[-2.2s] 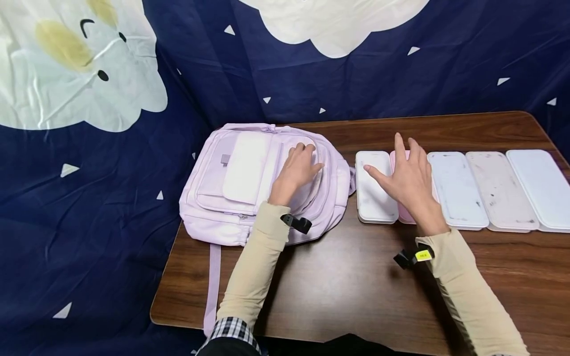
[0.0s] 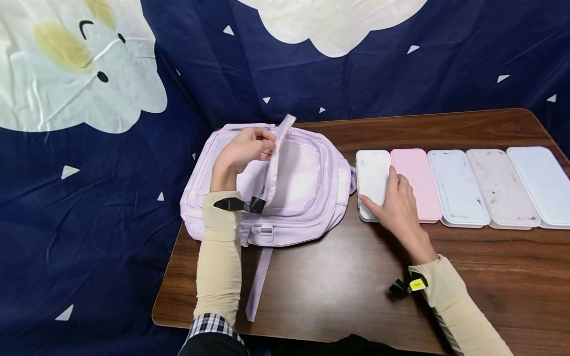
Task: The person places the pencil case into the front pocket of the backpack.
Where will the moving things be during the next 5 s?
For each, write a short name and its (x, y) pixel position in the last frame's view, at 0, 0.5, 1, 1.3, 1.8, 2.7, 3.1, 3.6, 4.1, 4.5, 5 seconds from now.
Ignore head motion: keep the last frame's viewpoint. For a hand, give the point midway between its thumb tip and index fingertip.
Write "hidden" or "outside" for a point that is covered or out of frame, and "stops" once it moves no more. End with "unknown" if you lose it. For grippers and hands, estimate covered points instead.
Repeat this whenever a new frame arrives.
white pencil case: (375, 185) (375, 185) (374, 185) (373, 185) (373, 185) (384, 174) (380, 164) (357, 158) (340, 162) (327, 168) (312, 170)
left hand: (268, 143) (244, 134) (236, 134) stops
right hand: (371, 182) (369, 185) (366, 193) (365, 198) (361, 206) (383, 192) (387, 183) (373, 174) (355, 174) (341, 177) (328, 178)

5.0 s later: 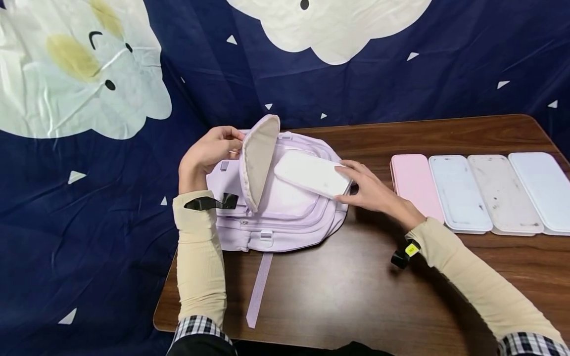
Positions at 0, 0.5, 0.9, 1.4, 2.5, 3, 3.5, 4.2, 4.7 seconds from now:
white pencil case: (313, 175) (303, 170) (290, 166) (280, 164) stops
right hand: (329, 183) (321, 175) (308, 169) (295, 167) (289, 163) (282, 163) (283, 162) (312, 151) (351, 144)

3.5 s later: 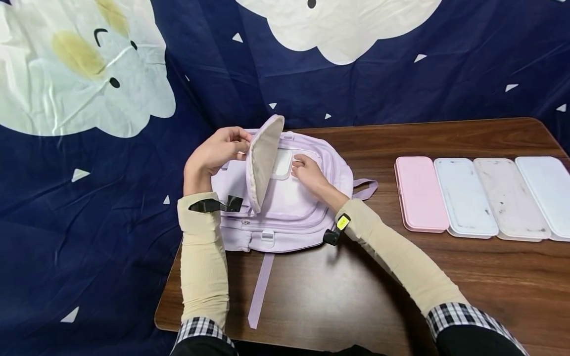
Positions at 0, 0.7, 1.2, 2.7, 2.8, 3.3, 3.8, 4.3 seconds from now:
right hand: (287, 162) (317, 152) (356, 146) (413, 181) (414, 182) (421, 186) (412, 193) (403, 200)

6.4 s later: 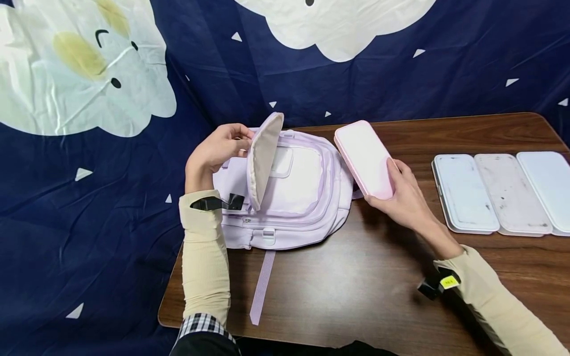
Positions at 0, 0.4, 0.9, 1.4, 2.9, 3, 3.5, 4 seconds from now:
pink pencil case: (367, 161) (349, 166) (327, 180) (310, 193) (293, 194) (291, 193) (283, 189) (279, 188)
right hand: (371, 176) (356, 180) (337, 193) (321, 205) (304, 196) (302, 194) (289, 189) (286, 178)

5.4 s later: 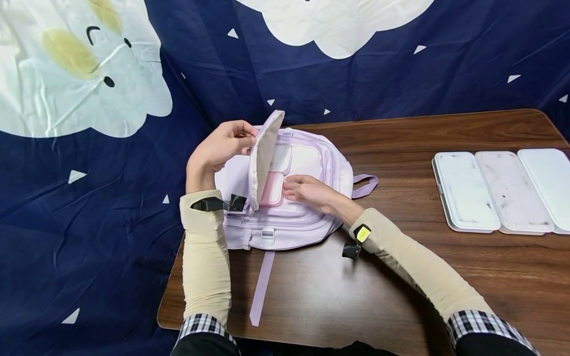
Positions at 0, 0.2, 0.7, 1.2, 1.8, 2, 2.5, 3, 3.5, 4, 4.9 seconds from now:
right hand: (283, 188) (285, 185) (294, 179) (314, 174) (343, 164) (351, 163) (374, 159) (404, 163) (435, 169) (460, 180) (471, 198)

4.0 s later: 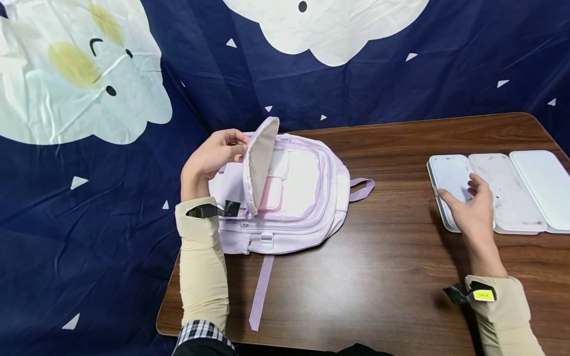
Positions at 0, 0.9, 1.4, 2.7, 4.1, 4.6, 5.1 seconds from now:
pale blue pencil case: (458, 188) (458, 191) (456, 191) (445, 182) (382, 155) (355, 158) (331, 164)
right hand: (454, 182) (465, 199) (456, 211) (451, 204) (394, 173) (368, 172) (345, 176)

